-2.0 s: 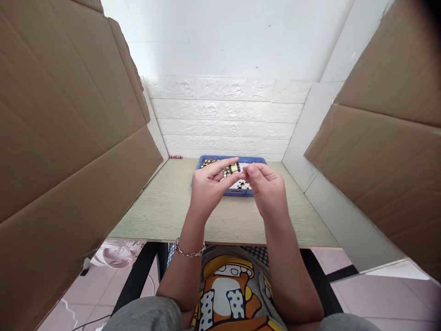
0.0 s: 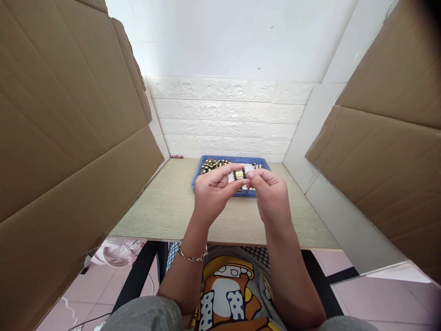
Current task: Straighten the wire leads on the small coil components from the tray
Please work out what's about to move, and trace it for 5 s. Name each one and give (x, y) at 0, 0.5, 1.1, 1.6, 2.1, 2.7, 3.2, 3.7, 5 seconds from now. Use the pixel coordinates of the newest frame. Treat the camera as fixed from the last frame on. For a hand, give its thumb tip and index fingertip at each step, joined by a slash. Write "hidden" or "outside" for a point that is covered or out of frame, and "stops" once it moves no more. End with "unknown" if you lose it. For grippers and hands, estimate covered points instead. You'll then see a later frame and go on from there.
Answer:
small yellow and black coil component: (239, 175) (240, 173) (243, 179) (244, 180) (240, 179) (240, 182) (247, 191) (268, 206) (228, 164)
left hand: (246, 180)/(244, 168) (249, 180)/(244, 167) (249, 180)/(248, 174) (241, 177)/(248, 177) (236, 177)/(243, 180) (235, 178)/(244, 181) (243, 185)/(255, 191) (262, 199)/(272, 202) (230, 169)/(229, 160)
right hand: (247, 172)/(245, 182) (256, 169)/(252, 177) (258, 169)/(253, 178) (252, 167)/(250, 175) (245, 164)/(247, 174) (236, 164)/(239, 174) (234, 177)/(236, 187) (222, 173)/(223, 181) (238, 166)/(236, 172)

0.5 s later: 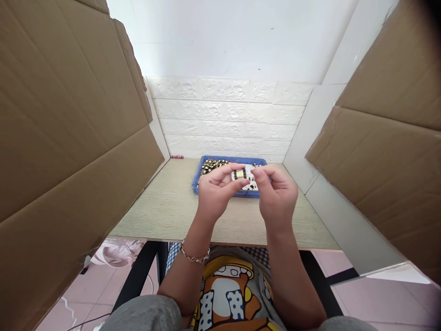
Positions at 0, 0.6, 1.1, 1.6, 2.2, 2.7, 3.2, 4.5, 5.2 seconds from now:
small yellow and black coil component: (240, 174) (243, 179) (244, 180) (240, 179) (240, 182) (247, 191) (268, 206) (228, 165) (230, 168)
left hand: (249, 180)/(244, 168) (249, 181)/(248, 174) (241, 178)/(248, 178) (236, 178)/(243, 181) (235, 178)/(244, 181) (243, 185)/(255, 191) (262, 199)/(272, 202) (230, 169)/(229, 160) (232, 170)/(231, 162)
right hand: (256, 169)/(251, 177) (258, 170)/(253, 178) (252, 167)/(250, 175) (245, 164)/(247, 174) (236, 165)/(239, 175) (234, 177)/(236, 187) (222, 173)/(223, 181) (238, 166)/(236, 172) (238, 169)/(238, 177)

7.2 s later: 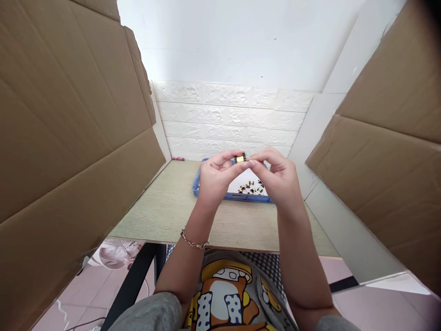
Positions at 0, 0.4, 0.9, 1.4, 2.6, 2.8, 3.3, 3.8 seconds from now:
small yellow and black coil component: (240, 159) (236, 162) (233, 167) (233, 171) (237, 177) (236, 166) (247, 155) (257, 170)
left hand: (250, 163)/(244, 154) (234, 159)/(236, 164) (230, 164)/(231, 168) (228, 169)/(232, 173) (232, 174)/(240, 178) (230, 160)/(238, 163) (237, 153)/(251, 154) (238, 171)/(259, 163)
right hand: (249, 162)/(248, 167) (242, 165)/(239, 169) (241, 165)/(239, 172) (241, 165)/(241, 173) (236, 170)/(239, 173) (230, 158)/(232, 162) (286, 176)/(277, 148) unknown

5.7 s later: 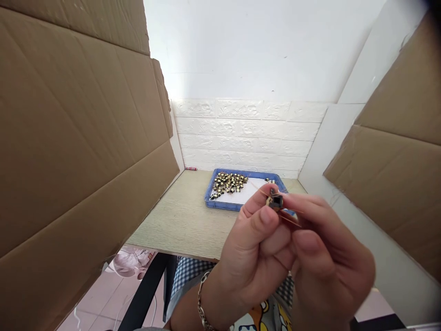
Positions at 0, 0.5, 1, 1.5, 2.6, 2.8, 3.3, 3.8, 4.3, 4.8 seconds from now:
small yellow and black coil component: (275, 201) (278, 213) (278, 214) (275, 213) (253, 201) (255, 203) (263, 214) (264, 219) stops
left hand: (272, 208)/(276, 187) (284, 228)/(278, 201) (286, 229)/(281, 200) (276, 226)/(273, 200) (235, 201)/(257, 196) (241, 203)/(261, 198) (260, 214)/(270, 205) (268, 223)/(273, 208) (268, 224)/(271, 208) (267, 225)/(272, 212)

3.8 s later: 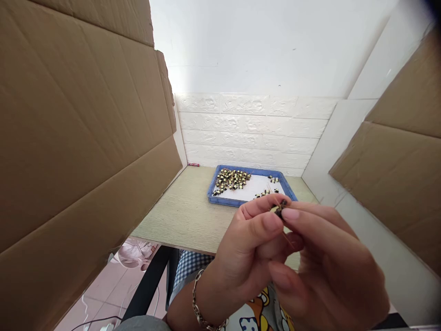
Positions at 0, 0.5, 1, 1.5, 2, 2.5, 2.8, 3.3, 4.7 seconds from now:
small yellow and black coil component: (279, 211) (280, 213) (280, 213) (281, 213) (282, 214) (280, 214) (280, 214) (278, 212) (254, 175)
left hand: (285, 215)/(288, 200) (285, 216)/(286, 201) (284, 216)/(286, 204) (286, 219)/(287, 203) (285, 219)/(288, 205) (285, 218)/(287, 208) (285, 219)/(286, 206) (289, 217)/(287, 203) (263, 179)/(258, 168)
right hand: (271, 253)/(291, 209) (278, 249)/(292, 214) (275, 257)/(288, 215) (275, 252)/(292, 213) (276, 254)/(292, 212) (282, 272)/(290, 215) (274, 260)/(291, 215) (273, 253)/(291, 215) (270, 169)/(263, 170)

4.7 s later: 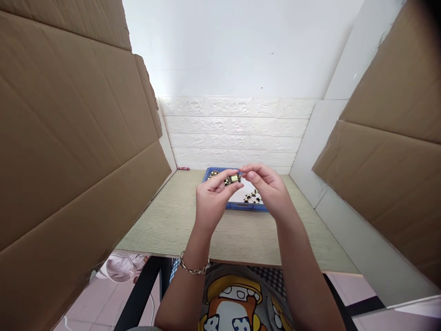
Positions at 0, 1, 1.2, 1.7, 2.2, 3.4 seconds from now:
small yellow and black coil component: (234, 178) (232, 181) (231, 182) (230, 183) (232, 184) (235, 192)
left hand: (242, 182)/(238, 172) (240, 186)/(235, 174) (238, 186)/(233, 176) (237, 187)/(233, 177) (239, 187)/(234, 178) (231, 189)/(237, 194)
right hand: (248, 173)/(243, 174) (243, 171)/(240, 175) (242, 172)/(241, 177) (244, 173)/(242, 179) (244, 173)/(242, 178) (241, 176)/(240, 184)

